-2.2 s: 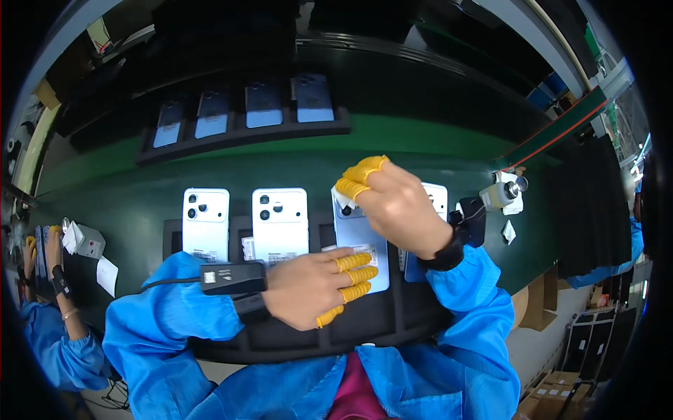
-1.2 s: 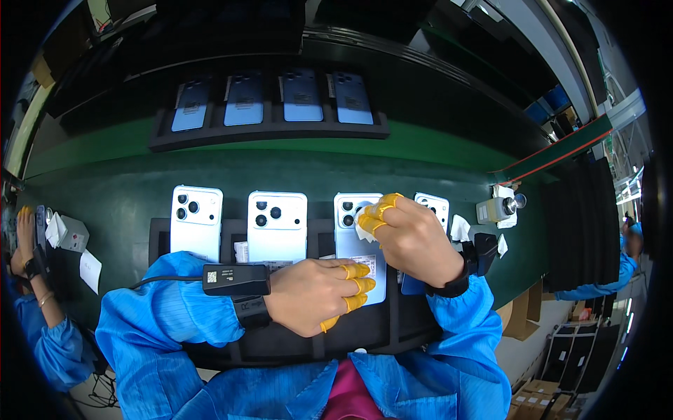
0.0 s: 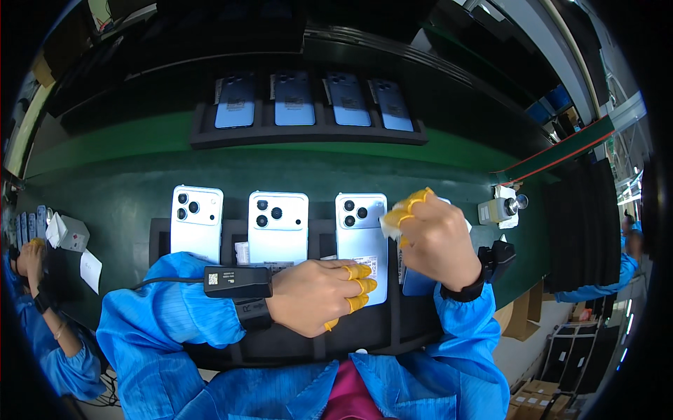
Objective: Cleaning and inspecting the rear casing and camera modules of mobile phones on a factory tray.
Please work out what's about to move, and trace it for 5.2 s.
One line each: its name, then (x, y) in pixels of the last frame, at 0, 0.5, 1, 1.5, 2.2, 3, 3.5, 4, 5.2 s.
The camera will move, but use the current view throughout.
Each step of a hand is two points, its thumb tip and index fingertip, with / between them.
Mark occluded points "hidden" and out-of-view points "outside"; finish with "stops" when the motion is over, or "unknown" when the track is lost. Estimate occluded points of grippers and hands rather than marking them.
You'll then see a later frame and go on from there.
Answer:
white cleaning wipe: (389, 226) (354, 223) (355, 213) (362, 257) (374, 235) (356, 200) (370, 208) (336, 231) (360, 238)
right hand: (404, 233)/(400, 231) (369, 235)/(366, 230) (374, 222)/(373, 214) (378, 264)/(375, 260) (389, 242)/(389, 239) (374, 212)/(370, 206) (389, 212)/(385, 206) (354, 243)/(349, 230) (378, 245)/(377, 240)

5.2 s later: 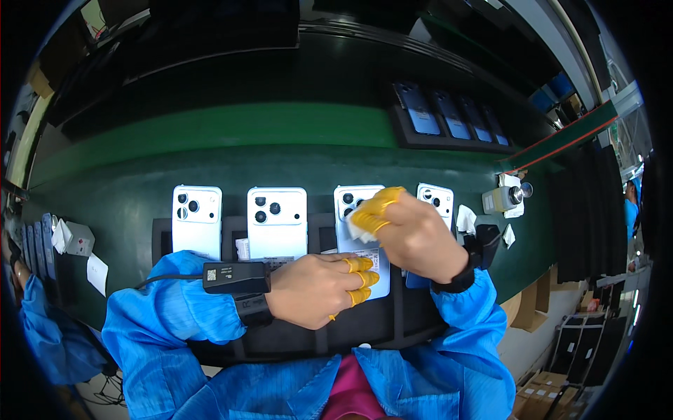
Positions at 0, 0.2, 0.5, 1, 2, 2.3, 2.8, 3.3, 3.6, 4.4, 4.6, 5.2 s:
white cleaning wipe: (360, 230) (372, 229) (378, 202) (385, 240) (307, 228) (283, 218) (285, 232) (313, 212) (301, 199) (348, 223) (302, 217) (234, 228)
left hand: (340, 301)/(364, 291) (340, 300)/(371, 290) (339, 300)/(369, 291) (334, 303)/(366, 291) (289, 305)/(310, 278) (287, 306)/(305, 281) (272, 309)/(300, 277) (273, 304)/(308, 275) (272, 302)/(308, 274) (277, 297)/(308, 269) (268, 302)/(296, 271) (226, 304)/(235, 269)
right hand: (378, 236)/(377, 232) (386, 235)/(383, 231) (398, 207)/(394, 205) (412, 239)/(397, 234) (324, 228)/(314, 223) (303, 223)/(297, 219) (304, 244)/(298, 239) (330, 210)/(321, 208) (326, 198)/(320, 195) (369, 221)/(354, 217) (328, 211)/(309, 207) (249, 220)/(237, 218)

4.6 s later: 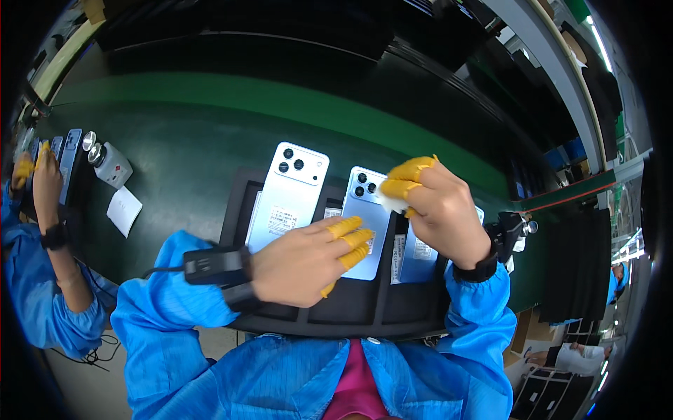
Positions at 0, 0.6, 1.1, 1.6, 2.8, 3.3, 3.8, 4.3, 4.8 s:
white cleaning wipe: (391, 201) (320, 197) (317, 205) (330, 203) (307, 212) (492, 187) (593, 89) hidden hidden
black foam tray: (349, 279) (349, 279) (349, 279) (349, 279) (349, 279) (349, 279) (349, 279) (349, 279) (353, 261)
left hand: (329, 273)/(364, 248) (286, 268)/(309, 235) (288, 269)/(312, 236) (278, 274)/(308, 237) (276, 271)/(303, 238) (269, 262)/(299, 239) (264, 257)/(299, 235) (218, 229)/(211, 201) (216, 227)/(198, 213)
right hand: (413, 201)/(400, 194) (338, 193)/(327, 188) (336, 210)/(330, 203) (348, 203)/(340, 200) (326, 219)/(316, 207) (509, 195)/(503, 181) (595, 96)/(592, 86) (496, 266)/(507, 251) (471, 278)/(476, 272)

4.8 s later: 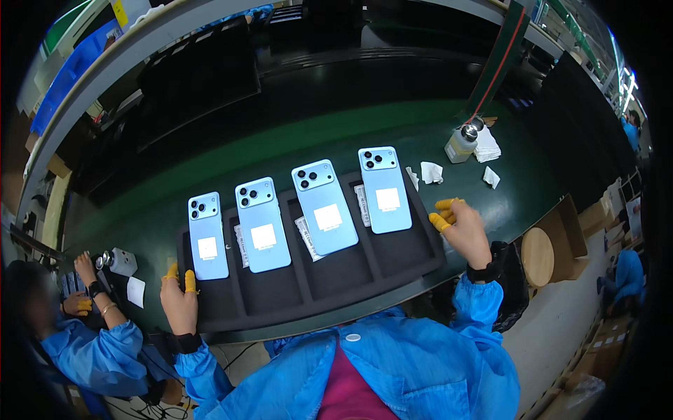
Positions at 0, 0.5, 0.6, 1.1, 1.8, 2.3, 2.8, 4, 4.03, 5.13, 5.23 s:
black foam tray: (305, 258) (301, 260) (301, 264) (303, 269) (313, 259) (317, 256) (304, 243) (293, 247) stops
light blue smartphone: (208, 235) (208, 235) (208, 235) (208, 235) (208, 235) (208, 235) (208, 235) (177, 258) (166, 257) (165, 248) (176, 256)
light blue smartphone: (385, 190) (385, 190) (385, 190) (385, 190) (385, 190) (385, 190) (385, 190) (410, 184) (420, 176) (398, 208) (395, 210)
left hand: (187, 275)/(175, 271) (181, 287)/(171, 284) (180, 292)/(169, 290) (178, 305)/(166, 298) (182, 299)/(166, 288) (183, 297)/(165, 283) (189, 266)/(177, 257) (198, 265)/(147, 230) (178, 257)/(128, 229) (144, 230)/(158, 217) (185, 230)/(156, 209)
right hand: (436, 216)/(441, 207) (431, 227)/(443, 216) (433, 228)/(446, 217) (437, 229)/(449, 218) (445, 226)/(454, 213) (445, 225)/(454, 215) (417, 202)/(429, 189) (414, 182)/(433, 137) (431, 160)/(451, 126) (388, 199)/(400, 149) (376, 189)/(388, 141)

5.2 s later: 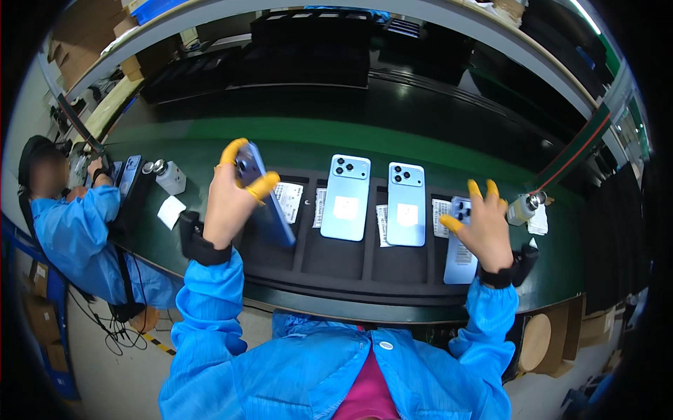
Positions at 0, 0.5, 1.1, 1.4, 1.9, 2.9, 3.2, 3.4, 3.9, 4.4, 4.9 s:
black foam tray: (371, 235) (371, 235) (371, 235) (371, 235) (371, 235) (371, 235) (371, 235) (379, 197) (485, 131) stops
light blue smartphone: (265, 197) (459, 119) stops
light blue smartphone: (346, 197) (346, 197) (363, 230) (353, 208) (329, 174) (480, 127) stops
light blue smartphone: (406, 204) (415, 205) (424, 218) (434, 201) (448, 192) (500, 134) stops
light blue smartphone: (463, 241) (486, 209) (522, 144) stops
light blue smartphone: hidden hidden hidden hidden hidden hidden hidden (452, 256) (452, 256) (443, 258) (448, 228)
left hand: (273, 179)/(246, 147) (363, 165)/(327, 133) (360, 273)/(376, 192) (358, 241)/(364, 173) (287, 149)/(326, 164) (304, 199)/(284, 172) (236, 248)/(228, 228) (239, 197)/(239, 181) (359, 141)/(358, 125) (291, 206)/(290, 197) (307, 185)/(294, 178)
right hand: (449, 218)/(474, 183) (396, 174)/(421, 135) (404, 250)/(434, 177) (411, 219)/(448, 159) (478, 166)/(434, 177) (451, 224)/(474, 205) (474, 270)/(486, 264) (480, 231)/(489, 227) (510, 194)/(510, 184) (427, 232)/(436, 221) (409, 198)/(423, 184)

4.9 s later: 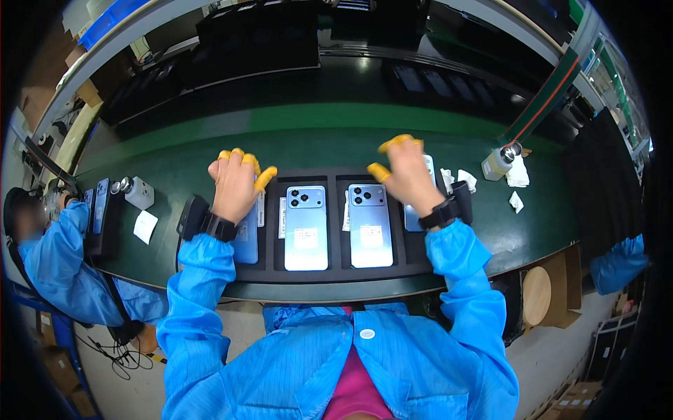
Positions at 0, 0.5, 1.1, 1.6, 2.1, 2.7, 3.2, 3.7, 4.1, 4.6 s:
light blue smartphone: (246, 218) (241, 198) (241, 198) (255, 200) (247, 192) stops
light blue smartphone: (306, 228) (306, 228) (300, 190) stops
light blue smartphone: (369, 226) (364, 213) (365, 190) stops
clear plastic films: hidden hidden hidden hidden (418, 188) (445, 151) (370, 176) (346, 143) (307, 177) (299, 144)
left hand: (267, 172)/(254, 168) (326, 200)/(318, 186) (300, 146)/(294, 136) (267, 161)/(253, 147) (365, 208)/(375, 182) (410, 267)/(418, 223) (359, 293)/(366, 263) (364, 277)/(365, 243) (304, 309)/(314, 280) (316, 272)/(307, 234)
right hand: (374, 167)/(386, 151) (343, 188)/(352, 163) (395, 161)/(416, 145) (421, 149)/(434, 139) (418, 221)/(419, 215) (464, 155)/(465, 151) (350, 225)/(352, 215) (307, 205)/(302, 189) (300, 244)/(295, 226) (316, 123)/(309, 122)

